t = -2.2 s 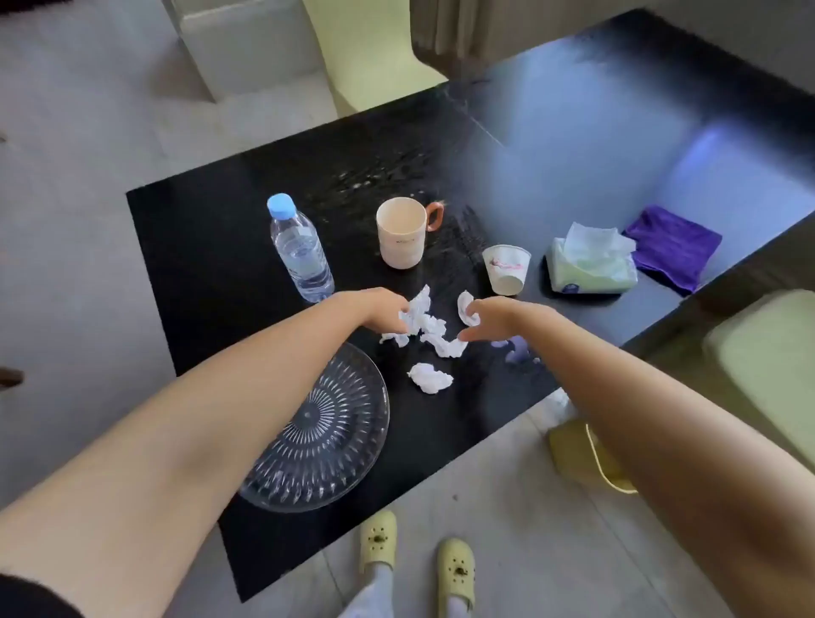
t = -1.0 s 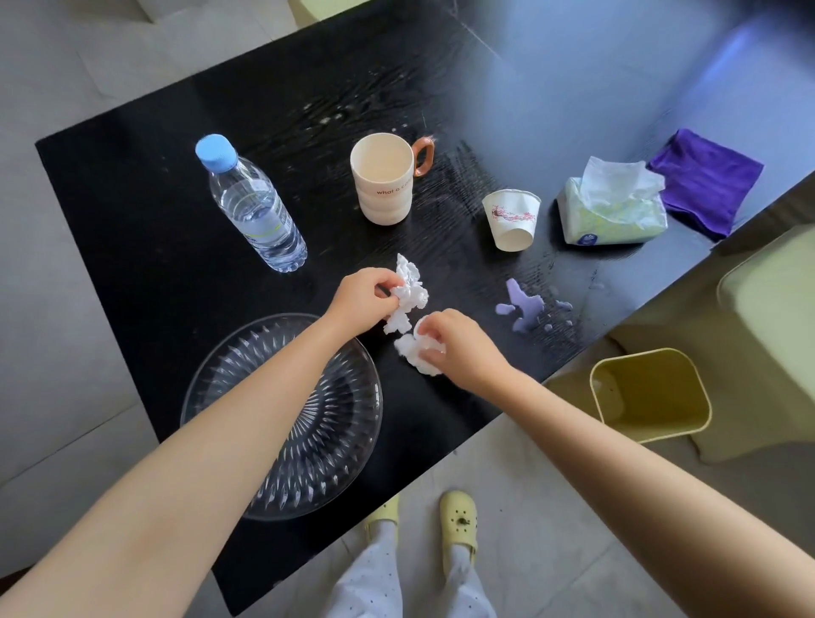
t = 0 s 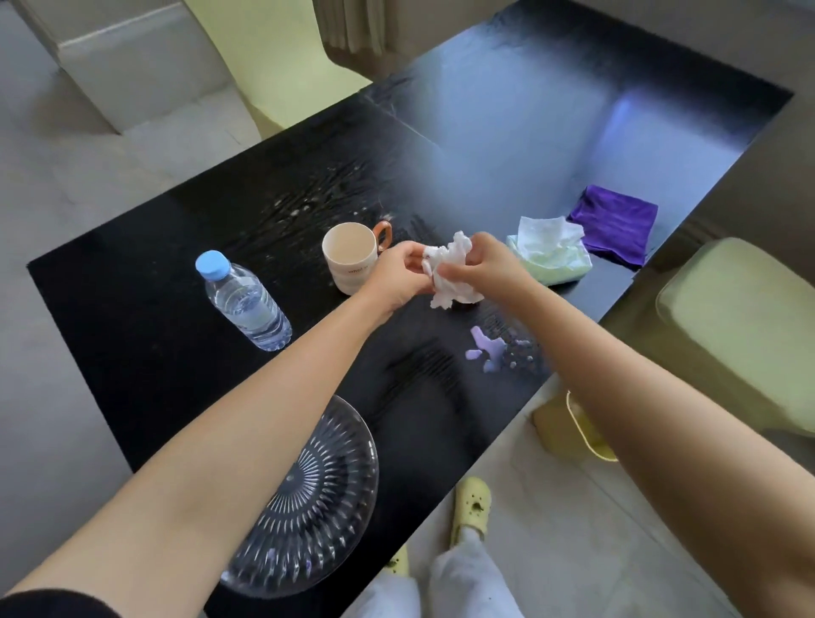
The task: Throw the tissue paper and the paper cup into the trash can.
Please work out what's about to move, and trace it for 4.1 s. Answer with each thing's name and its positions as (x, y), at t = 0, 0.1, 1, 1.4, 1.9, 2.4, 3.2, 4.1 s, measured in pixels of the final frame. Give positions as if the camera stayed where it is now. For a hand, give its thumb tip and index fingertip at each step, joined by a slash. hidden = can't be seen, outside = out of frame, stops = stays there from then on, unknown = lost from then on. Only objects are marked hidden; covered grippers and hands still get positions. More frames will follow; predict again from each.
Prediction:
crumpled white tissues: (452, 270) (467, 243) (537, 222) (541, 210) (620, 143) (730, 168) (683, 335) hidden
white paper cup: (469, 294) (469, 294) (468, 267) (495, 229) (608, 167) (726, 191) (661, 345) (597, 418)
left hand: (439, 287)/(433, 258) (456, 262)/(451, 234) (487, 278)/(435, 256) (510, 241)/(483, 215) (603, 199)/(599, 148) (726, 228)/(712, 186) (622, 309)/(617, 274) (617, 317)/(619, 275)
right hand: (435, 268)/(454, 258) (456, 242)/(468, 232) (538, 222)/(547, 221) (544, 209)/(541, 211) (618, 150)/(627, 166) (733, 179)/(725, 214) (671, 349)/(677, 360) (610, 410)/(614, 404)

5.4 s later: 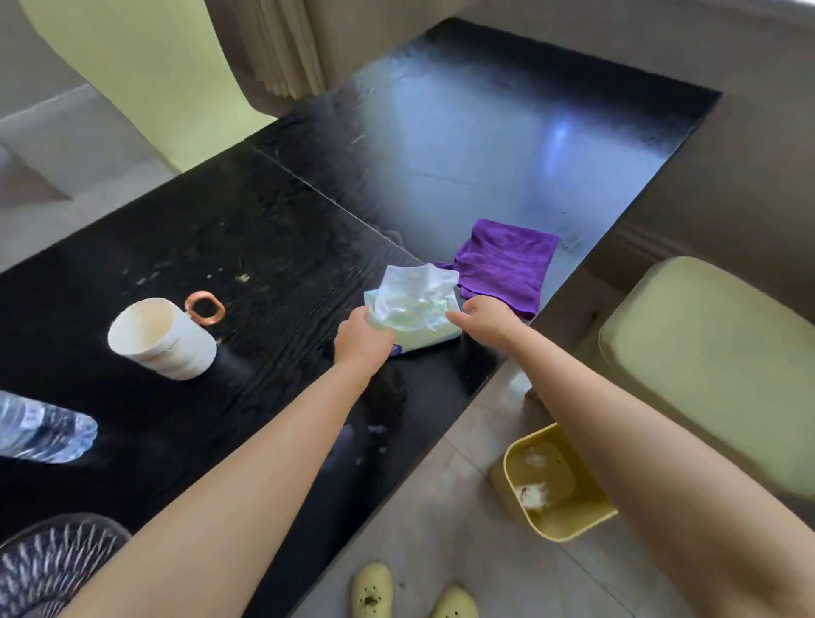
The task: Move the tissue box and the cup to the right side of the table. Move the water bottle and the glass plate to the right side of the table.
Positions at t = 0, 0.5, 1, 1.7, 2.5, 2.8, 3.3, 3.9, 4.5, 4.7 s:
green and white tissue pack: (414, 312) (383, 287) (277, 227) (229, 212) (381, 126) (378, 156) (363, 170) stops
cream mug with orange handle: (162, 339) (162, 339) (162, 339) (179, 321) (280, 210) (307, 197) (361, 178) (389, 181) stops
left hand: (384, 334)/(376, 316) (354, 318)/(340, 294) (179, 302)/(94, 273) (190, 326)/(136, 307) (299, 208)/(248, 188) (329, 196)/(281, 175) (382, 184)/(342, 156) (414, 189)/(367, 169) (322, 161)/(306, 173) (239, 160)/(237, 182)
right hand: (448, 311)/(472, 328) (412, 294)/(417, 297) (301, 231)/(305, 236) (248, 211)/(251, 212) (400, 127)/(404, 124) (393, 143)/(398, 146) (401, 151)/(395, 141) (425, 167)/(426, 160) (365, 132)/(354, 127) (288, 136)/(286, 131)

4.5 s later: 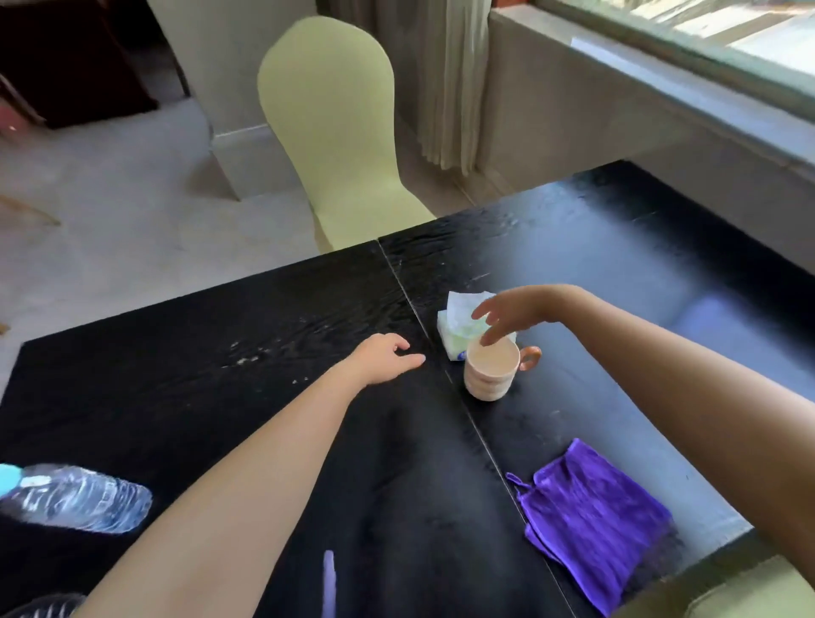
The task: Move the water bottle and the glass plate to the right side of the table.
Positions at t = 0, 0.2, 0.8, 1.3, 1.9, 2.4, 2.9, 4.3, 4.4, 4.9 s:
water bottle with blue cap: (74, 498) (74, 498) (74, 498) (87, 484) (83, 491) (93, 415) (246, 266) (586, 301) (583, 303) (579, 302)
clear glass plate: (45, 607) (45, 607) (45, 607) outside outside (62, 589) (196, 439) (469, 384) (471, 387) (581, 384)
left hand: (425, 355)/(408, 345) (346, 352)/(339, 353) outside/(11, 540) outside outside outside (46, 417)/(56, 423) (408, 339)/(413, 348) (410, 343)/(415, 351) (512, 326)/(514, 335)
right hand: (479, 343)/(472, 317) (398, 346)/(402, 316) (83, 519)/(114, 464) (29, 535)/(64, 467) (23, 540)/(58, 472) (27, 462)/(70, 395) (186, 288)/(243, 225) (574, 300)/(601, 282) (572, 301)/(599, 285) (668, 313)/(645, 339)

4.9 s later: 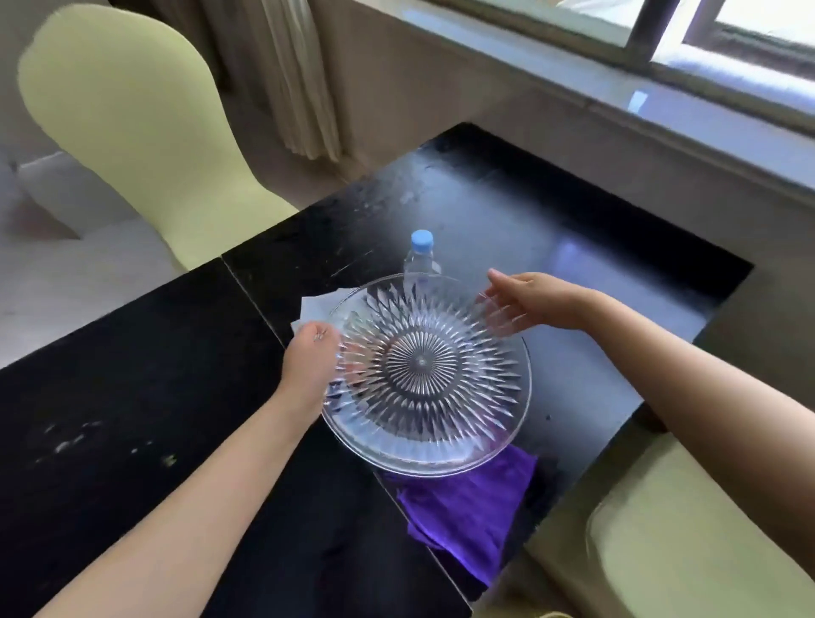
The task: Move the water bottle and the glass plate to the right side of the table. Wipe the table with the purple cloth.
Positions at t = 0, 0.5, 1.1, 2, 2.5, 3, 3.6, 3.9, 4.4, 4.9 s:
clear glass plate: (424, 368) (522, 375) (518, 356) (508, 347) stops
purple cloth: (465, 507) (465, 507) (465, 507) (460, 496) (436, 454) (162, 615) outside outside outside outside
left hand: (335, 331)/(343, 339) (441, 395)/(448, 367) (457, 373)/(449, 340) (455, 443)/(456, 428) (400, 447)/(402, 441) (103, 589)/(127, 564) outside outside outside outside
right hand: (485, 277)/(476, 306) (592, 333)/(591, 338) (588, 358)/(588, 338) (513, 466)/(514, 455) (483, 450)/(483, 444) (231, 553)/(223, 557) outside outside outside outside/(191, 594)

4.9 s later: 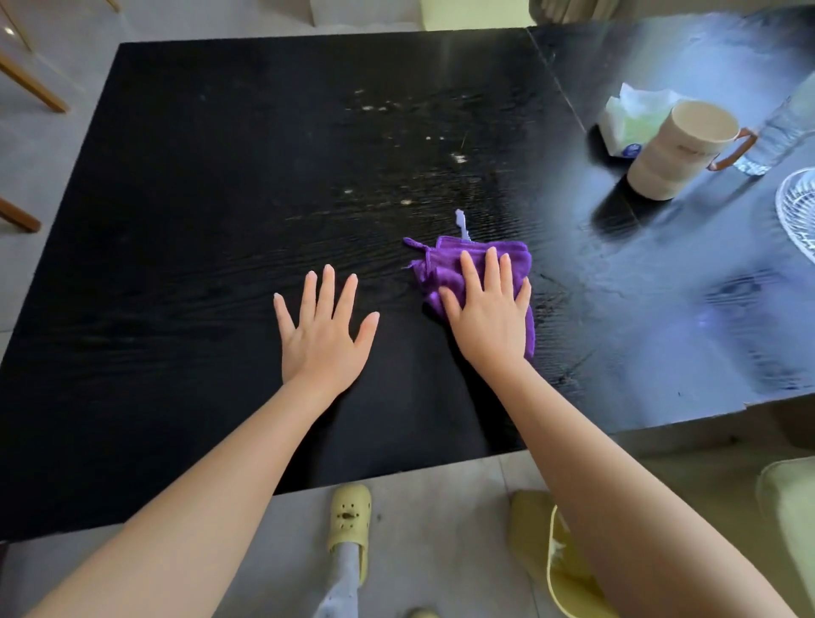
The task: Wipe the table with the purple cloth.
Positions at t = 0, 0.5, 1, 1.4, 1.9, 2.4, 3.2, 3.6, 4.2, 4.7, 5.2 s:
purple cloth: (481, 291) (486, 213) (486, 249) (543, 347) (519, 335) (518, 235) (516, 193) (445, 192) (178, 220) (225, 252) (392, 267)
left hand: (371, 312)/(348, 271) (372, 313)/(347, 271) (372, 315)/(348, 274) (369, 319)/(346, 279) (369, 319)/(346, 278) (425, 266)/(404, 225) (371, 264)/(358, 224) (196, 287)/(179, 247) (92, 351)/(84, 306) (148, 410)/(135, 367) (137, 413)/(122, 360)
right hand: (447, 289)/(470, 255) (460, 193)/(470, 176) (475, 269)/(468, 252) (534, 375)/(523, 342) (513, 364)/(496, 329) (507, 245)/(502, 217) (488, 187)/(492, 169) (412, 185)/(421, 171) (111, 221)/(125, 207) (205, 280)/(200, 262) (366, 285)/(376, 263)

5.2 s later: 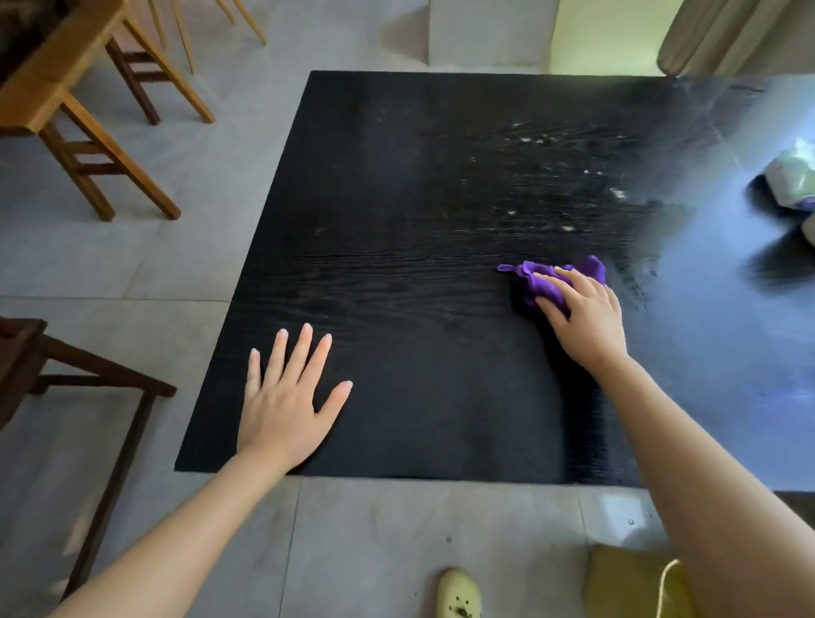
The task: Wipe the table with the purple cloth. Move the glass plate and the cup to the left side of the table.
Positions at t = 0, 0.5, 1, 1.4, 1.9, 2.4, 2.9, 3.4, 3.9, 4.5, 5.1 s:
purple cloth: (558, 285) (501, 348) (337, 383) (433, 419) (491, 429) (641, 430) outside outside outside outside outside
left hand: (346, 380)/(321, 334) (299, 390)/(293, 335) (264, 456)/(250, 410) (314, 484)/(296, 412) (480, 407)/(458, 367) (630, 405)/(633, 383) outside outside outside outside outside
right hand: (539, 299)/(541, 280) (462, 325)/(484, 306) (295, 411)/(295, 379) (392, 449)/(399, 395) (507, 446)/(535, 382) (702, 448)/(695, 430) outside outside outside outside outside

